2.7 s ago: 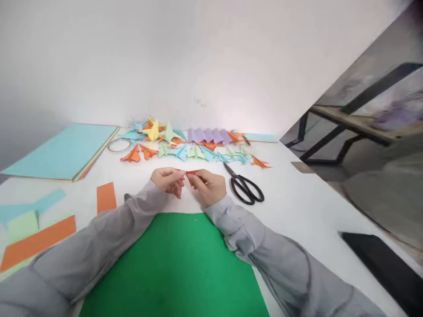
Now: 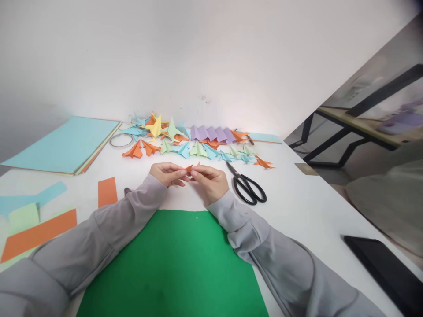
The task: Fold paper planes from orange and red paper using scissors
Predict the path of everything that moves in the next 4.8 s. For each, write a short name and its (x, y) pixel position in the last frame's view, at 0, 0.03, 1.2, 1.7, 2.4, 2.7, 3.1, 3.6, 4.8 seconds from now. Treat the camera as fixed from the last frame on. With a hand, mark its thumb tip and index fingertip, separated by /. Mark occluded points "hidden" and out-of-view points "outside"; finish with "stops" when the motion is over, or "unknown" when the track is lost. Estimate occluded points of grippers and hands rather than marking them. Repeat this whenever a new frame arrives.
left hand: (191, 172)/(185, 171) (190, 171)/(185, 171) (194, 173)/(185, 174) (194, 176)/(180, 179) (194, 173)/(180, 175) (194, 172)/(180, 174) (194, 174)/(179, 174) (196, 176)/(181, 174) (193, 177)/(183, 170)
right hand: (191, 172)/(190, 169) (191, 172)/(190, 169) (190, 173)/(193, 174) (192, 175)/(194, 178) (190, 170)/(193, 175) (190, 171)/(195, 171) (189, 173)/(193, 166) (188, 173)/(192, 165) (188, 176)/(190, 178)

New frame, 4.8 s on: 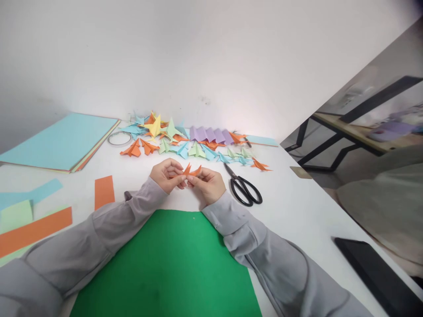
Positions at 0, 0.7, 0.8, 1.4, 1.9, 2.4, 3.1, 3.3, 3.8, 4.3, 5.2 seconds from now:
small orange folded paper plane: (190, 173) (191, 176) (191, 176) (191, 176) (190, 176) (189, 172) (185, 174) (185, 175) (186, 176) (187, 183) (184, 182)
left hand: (192, 177)/(182, 170) (191, 175)/(187, 176) (191, 175)/(186, 176) (193, 175)/(188, 178) (195, 176)/(186, 181) (192, 174)/(183, 171) (190, 174)/(184, 177) (190, 174)/(183, 178) (191, 171)/(184, 178) (195, 180)/(185, 184) (191, 173)/(189, 177)
right hand: (187, 176)/(189, 178) (183, 179)/(190, 183) (183, 179)/(190, 184) (185, 179)/(193, 185) (190, 172)/(192, 181) (188, 173)/(190, 180) (183, 178)/(186, 185) (183, 181)/(185, 185) (183, 180)/(186, 186) (183, 177)/(190, 183) (178, 180)/(186, 189)

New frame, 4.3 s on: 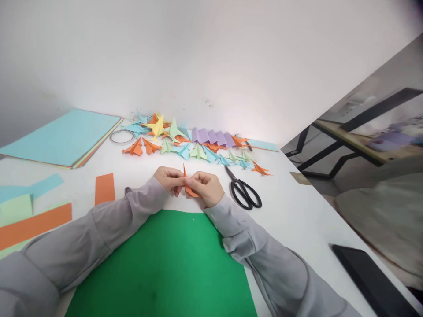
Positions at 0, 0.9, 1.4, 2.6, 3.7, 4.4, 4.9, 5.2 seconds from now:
left hand: (196, 181)/(186, 184) (193, 174)/(190, 178) (194, 175)/(192, 174) (194, 180)/(195, 173) (194, 179)/(194, 173) (193, 180)/(194, 176) (192, 179)/(191, 174) (191, 179)/(192, 178)
right hand: (185, 178)/(191, 184) (179, 180)/(187, 189) (188, 177)/(184, 187) (194, 175)/(194, 178) (191, 176)/(193, 177) (197, 169)/(194, 178) (192, 175)/(194, 174) (190, 180)/(193, 174)

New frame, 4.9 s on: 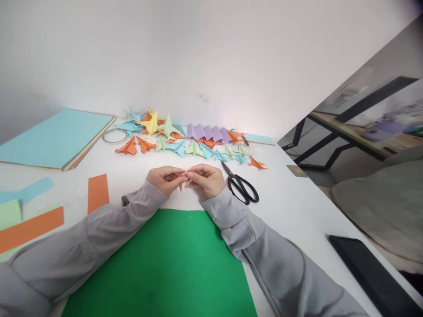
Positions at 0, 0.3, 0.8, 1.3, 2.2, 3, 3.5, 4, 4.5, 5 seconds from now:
right hand: (186, 173)/(189, 172) (185, 178)/(188, 172) (184, 179)/(188, 173) (184, 178)/(187, 175) (182, 178)/(185, 177) (182, 181)/(183, 178) (182, 182)/(186, 181) (185, 176)/(188, 173) stops

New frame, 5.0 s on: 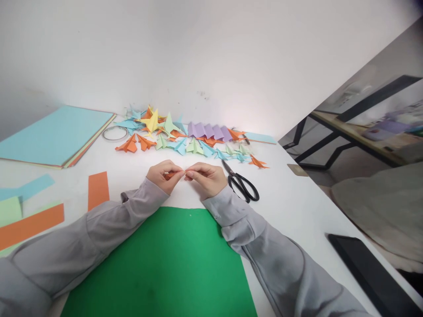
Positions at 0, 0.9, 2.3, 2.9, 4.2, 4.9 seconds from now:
small orange folded paper plane: (177, 174) (177, 175) (190, 184) (191, 205) stops
left hand: (184, 171)/(185, 175) (182, 172)/(185, 176) (184, 184)/(189, 185) (187, 207)/(192, 207) stops
right hand: (185, 173)/(186, 172) (188, 172)/(182, 176) (189, 184)/(185, 183) (197, 208)/(192, 210) stops

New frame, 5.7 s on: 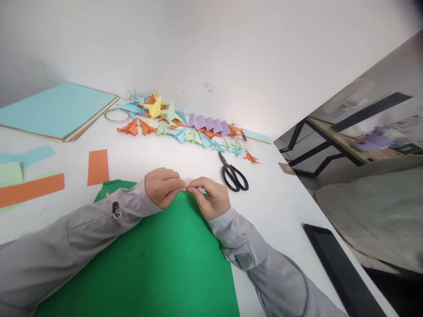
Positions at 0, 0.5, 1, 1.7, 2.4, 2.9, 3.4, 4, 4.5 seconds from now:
left hand: (182, 187)/(184, 189) (182, 186)/(184, 190) (183, 185)/(185, 189) (181, 187)/(185, 191) (181, 184)/(184, 190) (179, 182)/(184, 186) (181, 184)/(184, 187) (181, 187)/(189, 177) (182, 186)/(186, 189)

